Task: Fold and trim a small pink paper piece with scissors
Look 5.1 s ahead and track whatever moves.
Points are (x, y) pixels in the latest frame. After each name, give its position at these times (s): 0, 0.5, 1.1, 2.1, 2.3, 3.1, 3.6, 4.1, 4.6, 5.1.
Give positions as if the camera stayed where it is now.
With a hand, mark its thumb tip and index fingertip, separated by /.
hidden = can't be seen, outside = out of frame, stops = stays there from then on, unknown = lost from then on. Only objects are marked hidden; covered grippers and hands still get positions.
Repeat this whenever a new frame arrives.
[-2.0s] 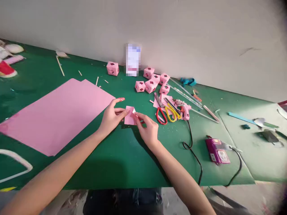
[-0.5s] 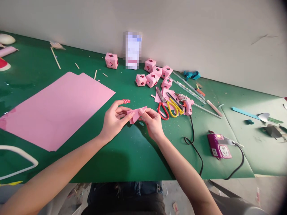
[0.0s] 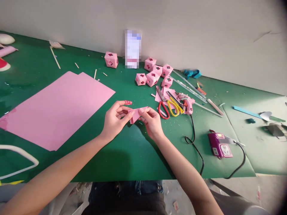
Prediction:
small folded pink paper: (136, 114) (136, 114) (136, 113) (137, 115) (137, 115) (136, 115) (135, 112) (127, 114) (130, 118) (137, 121)
left hand: (137, 111)/(130, 105) (135, 111)/(128, 105) (135, 110)/(128, 105) (137, 113)/(130, 103) (136, 113)/(129, 102) (137, 113)/(129, 103) (133, 108)/(126, 100) (131, 106)/(122, 95) (133, 110)/(126, 96) (137, 116)/(133, 103)
right hand: (140, 109)/(142, 115) (142, 108)/(142, 109) (143, 107)/(141, 108) (141, 108)/(141, 116) (141, 107)/(142, 116) (140, 107)/(141, 115) (135, 111)/(136, 117) (129, 117)/(132, 121) (135, 117)/(137, 119) (138, 117)/(140, 120)

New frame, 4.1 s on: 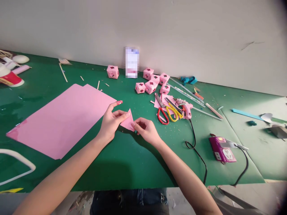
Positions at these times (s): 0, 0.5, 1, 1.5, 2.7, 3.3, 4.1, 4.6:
small folded pink paper: (128, 121) (131, 125) (138, 128) (140, 128) (143, 124) (149, 121) (133, 117) (125, 107)
scissors with red and yellow handles: (163, 109) (163, 109) (163, 109) (163, 109) (163, 109) (163, 109) (164, 108) (151, 114)
left hand: (132, 113)/(123, 103) (133, 117)/(127, 104) (137, 123)/(133, 110) (136, 125)/(132, 118) (137, 123)/(132, 115) (134, 120)/(130, 113) (133, 118)/(128, 109) (127, 111)/(124, 110)
right hand: (130, 123)/(133, 127) (135, 123)/(138, 126) (138, 124)/(140, 126) (139, 125)/(144, 126) (144, 118)/(146, 120) (150, 114)/(152, 118) (167, 113)/(168, 106) (147, 123)/(143, 112)

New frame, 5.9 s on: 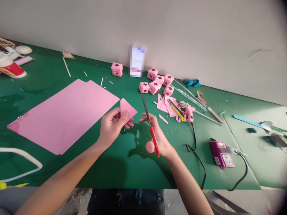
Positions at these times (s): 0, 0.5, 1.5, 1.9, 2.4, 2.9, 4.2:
scissors with red and yellow handles: (150, 125) (145, 129) (143, 129) (143, 130) (142, 128) (141, 127) (138, 125)
left hand: (130, 111)/(129, 117) (131, 114)/(132, 118) (132, 116)/(135, 120) (132, 115)/(135, 119) (131, 115)/(134, 118) (131, 115)/(133, 118) (130, 114)/(131, 118)
right hand: (149, 151)/(142, 115) (153, 144)/(137, 130) (147, 143)/(136, 132) (146, 142)/(136, 132) (143, 140)/(137, 134) (141, 137)/(138, 135) (135, 131)/(135, 131)

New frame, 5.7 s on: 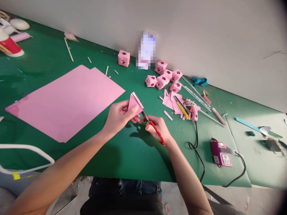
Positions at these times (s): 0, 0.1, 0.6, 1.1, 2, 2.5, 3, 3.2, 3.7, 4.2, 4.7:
small folded pink paper: (135, 104) (135, 105) (133, 108) (134, 111) (136, 115) (136, 114) (136, 114) stops
scissors with red and yellow handles: (148, 120) (148, 120) (146, 122) (146, 126) (147, 125) (146, 123) (146, 121) (145, 121) (144, 120) stops
left hand: (138, 106)/(138, 111) (136, 104)/(135, 112) (131, 103)/(130, 111) (131, 104)/(128, 113) (136, 110)/(134, 118) (134, 109)/(136, 116) (135, 108)/(135, 115) (135, 108)/(132, 116) (134, 107)/(132, 116) stops
right hand: (143, 127)/(140, 125) (144, 127)/(141, 126) (149, 137)/(141, 129) (145, 153)/(139, 124) (151, 142)/(143, 131) (147, 138)/(145, 132) (146, 136)/(145, 131) (146, 135)/(145, 131) (142, 132)/(143, 131) (141, 131)/(142, 130) (138, 127)/(139, 127)

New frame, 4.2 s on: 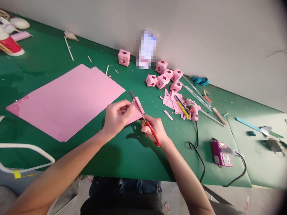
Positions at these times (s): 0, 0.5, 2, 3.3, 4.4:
small folded pink paper: (135, 112) (134, 112) (140, 104) (149, 114) (141, 114)
scissors with red and yellow handles: (144, 119) (143, 118) (157, 111) (162, 110) (162, 110)
left hand: (135, 107)/(132, 114) (136, 105)/(131, 114) (143, 106)/(138, 112) (149, 119)/(144, 107) (146, 114)/(141, 106)
right hand: (141, 130)/(142, 129) (138, 126)/(139, 127) (151, 116)/(155, 108) (148, 116)/(153, 122) (142, 119)/(144, 115)

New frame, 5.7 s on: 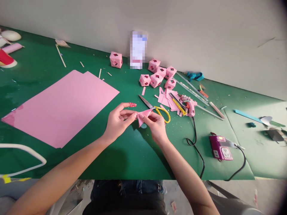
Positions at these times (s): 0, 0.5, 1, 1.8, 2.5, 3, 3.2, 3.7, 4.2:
small folded pink paper: (143, 116) (142, 116) (141, 117) (140, 116) (137, 114) (140, 112) (136, 113) (138, 114) (139, 113)
left hand: (140, 114)/(134, 107) (138, 113)/(132, 109) (138, 115)/(131, 110) (136, 113)/(127, 106) (131, 111)/(119, 102) (139, 112)/(126, 99) (139, 117)/(129, 99) (142, 119)/(133, 100) (140, 116)/(133, 101)
right hand: (139, 115)/(140, 115) (141, 113)/(140, 115) (146, 111)/(144, 112) (135, 118)/(139, 124) (130, 125)/(136, 121) (134, 121)/(143, 111) (133, 123)/(136, 116) (140, 114)/(141, 119) (143, 112)/(143, 117)

